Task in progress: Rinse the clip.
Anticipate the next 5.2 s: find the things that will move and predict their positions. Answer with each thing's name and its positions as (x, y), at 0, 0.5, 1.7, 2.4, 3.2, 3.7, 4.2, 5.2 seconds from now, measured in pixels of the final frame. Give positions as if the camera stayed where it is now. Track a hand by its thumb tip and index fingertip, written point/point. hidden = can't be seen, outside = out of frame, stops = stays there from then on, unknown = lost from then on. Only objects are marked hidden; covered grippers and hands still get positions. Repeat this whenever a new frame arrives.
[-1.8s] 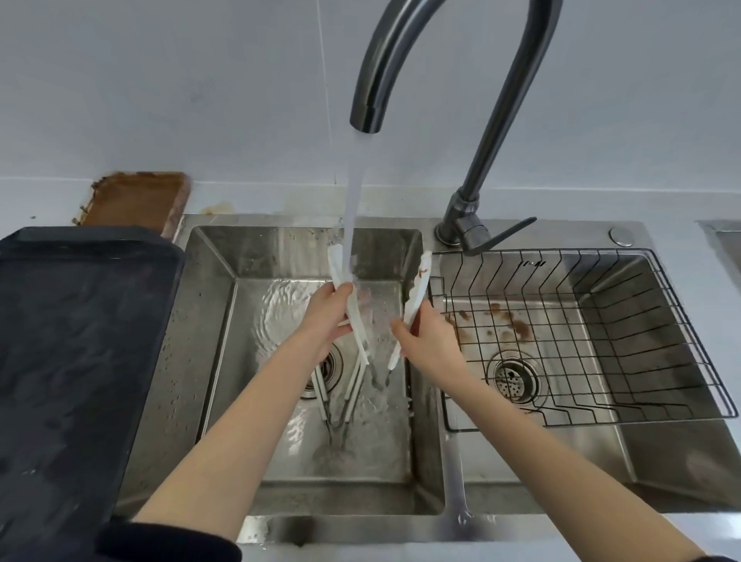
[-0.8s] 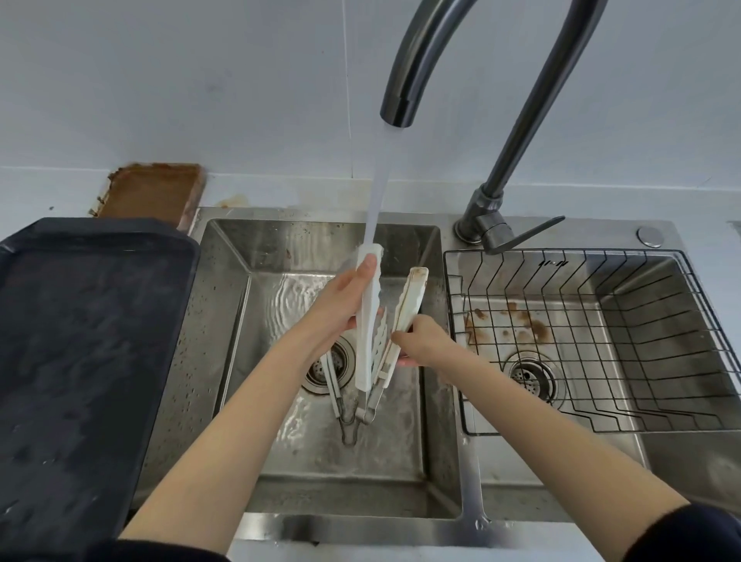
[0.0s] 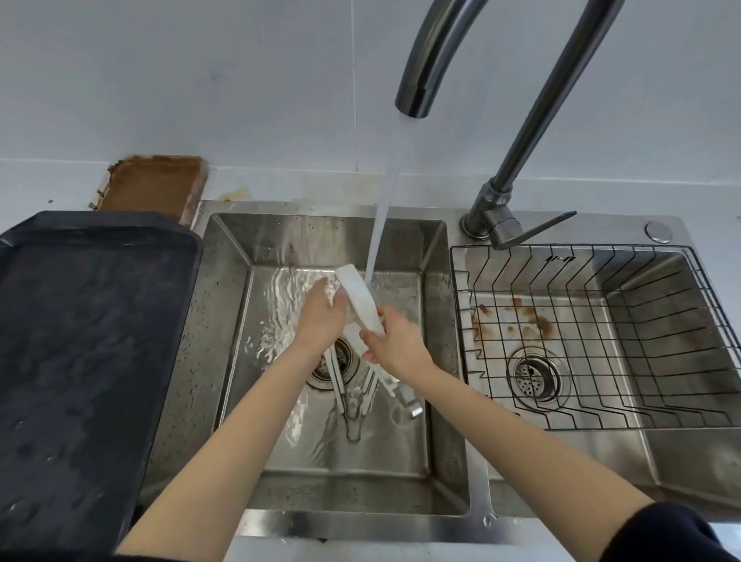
white tongs: (368, 334) (378, 327) (390, 278) (380, 255) (377, 272) (378, 286) (389, 288) (370, 305)
left hand: (339, 290)/(327, 274) (367, 296)/(373, 285) (370, 288)/(377, 288) (403, 292)/(409, 285) (355, 284)/(353, 283) (332, 289)/(343, 295) (345, 251)/(350, 251) (335, 281)/(333, 277)
right hand: (363, 327)/(369, 312) (375, 313)/(368, 302) (427, 286)/(433, 253) (407, 295)/(392, 282) (408, 314)/(392, 296) (417, 315)/(412, 309) (409, 282)/(409, 289) (370, 313)/(375, 305)

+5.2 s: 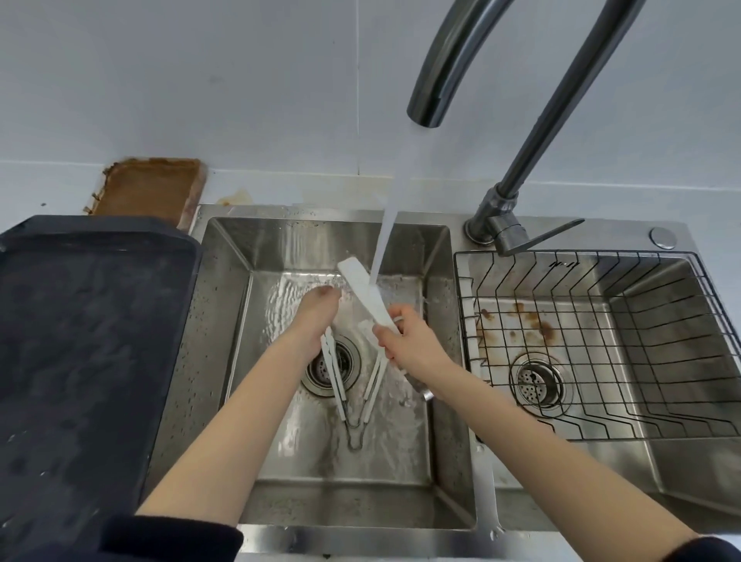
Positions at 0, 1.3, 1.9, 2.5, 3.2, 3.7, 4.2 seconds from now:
white tongs: (373, 313) (367, 364) (356, 408) (355, 400) (353, 395) (352, 391) (357, 376)
nested pair of white tongs: (354, 377) (354, 377) (354, 377) (354, 377) (354, 377) (346, 365) (348, 351)
left hand: (337, 288)/(335, 283) (329, 324)/(347, 330) (322, 373)/(325, 372) (325, 363)/(319, 356) (341, 366)/(331, 363) (345, 379)/(325, 354) (347, 360)/(339, 335)
right hand: (373, 322)/(378, 312) (389, 361)/(396, 352) (382, 394)/(393, 383) (383, 388)/(389, 380) (367, 376)/(388, 371) (357, 386)/(388, 371) (366, 367)/(384, 353)

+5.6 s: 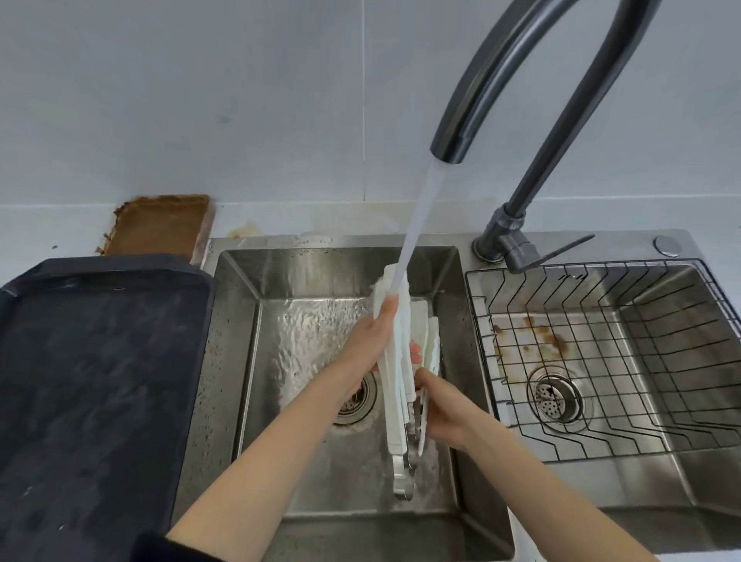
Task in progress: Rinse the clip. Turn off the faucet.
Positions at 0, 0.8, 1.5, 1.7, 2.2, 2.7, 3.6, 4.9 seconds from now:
white tongs: (404, 377) (372, 372) (397, 344) (405, 344) (383, 339) (386, 332) (399, 321) (405, 335)
nested pair of white tongs: (408, 345) (358, 340) (406, 325) (415, 323) (376, 318) (365, 306) (385, 294) (392, 303)
left hand: (394, 290)/(416, 331) (339, 336)/(336, 343) (404, 303)/(387, 282) (413, 307)/(401, 288) (350, 297)/(351, 297) (334, 291)/(328, 306) (358, 255)/(352, 266) (360, 268)/(359, 287)
right hand: (400, 383)/(386, 385) (365, 316)/(371, 306) (411, 354)/(406, 341) (417, 350)/(415, 338) (392, 301)/(400, 291) (411, 272)/(411, 262) (580, 232)/(581, 221) (543, 224)/(596, 195)

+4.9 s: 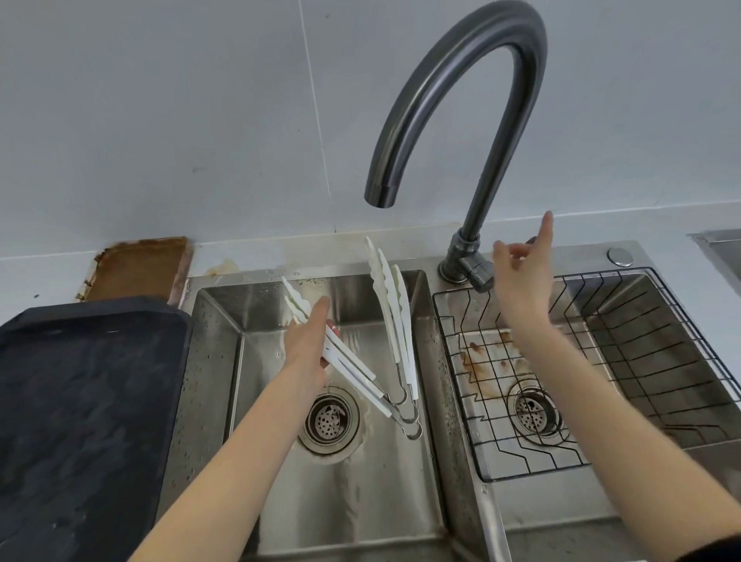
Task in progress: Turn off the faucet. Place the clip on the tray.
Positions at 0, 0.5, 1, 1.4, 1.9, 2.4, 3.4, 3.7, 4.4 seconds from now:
white tongs: (375, 359) (374, 379) (377, 363) (376, 376) (372, 394) (346, 414) (193, 432) (123, 442) (84, 444)
nested pair of white tongs: (361, 329) (364, 341) (374, 328) (375, 343) (368, 356) (340, 371) (194, 379) (127, 392) (92, 404)
left hand: (329, 298)/(329, 317) (337, 295)/(336, 322) (360, 350)/(361, 338) (360, 358)/(359, 346) (355, 358)/(352, 358) (326, 382)/(323, 376) (172, 393)/(183, 382) (103, 404)/(107, 399) (62, 402)/(74, 399)
right hand: (490, 248)/(537, 219) (372, 350)/(378, 342) (384, 340)/(385, 346) (380, 355)/(379, 366) (379, 361)/(373, 367) (364, 380)/(355, 381) (221, 385)/(216, 389) (154, 394)/(162, 395) (101, 422)/(124, 414)

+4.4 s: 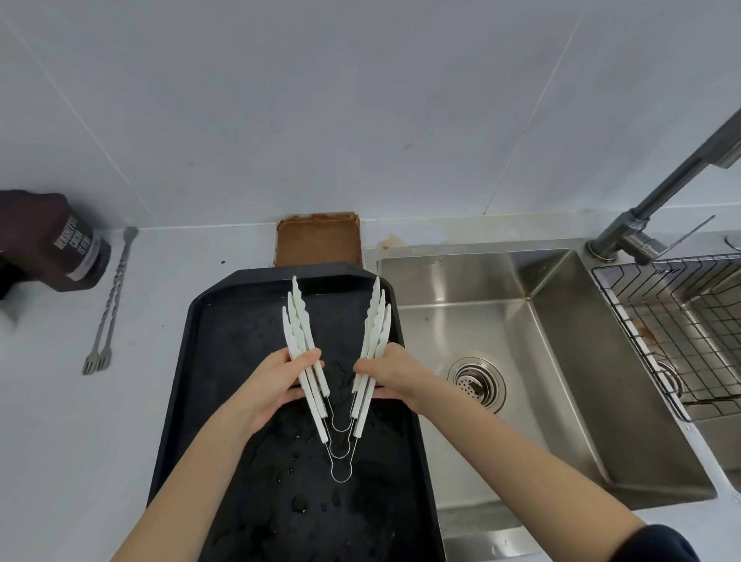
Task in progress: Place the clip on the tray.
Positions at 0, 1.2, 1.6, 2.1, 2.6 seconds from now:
white tongs: (338, 388) (344, 398) (344, 407) (345, 397) (344, 387)
left hand: (320, 350)/(322, 349) (322, 354)/(289, 324) (317, 356)/(290, 329) (312, 345)/(293, 320) (305, 334)/(296, 312)
right hand: (355, 369)/(354, 365) (359, 360)/(388, 309) (356, 360)/(387, 307) (354, 351)/(381, 298) (358, 348)/(384, 295)

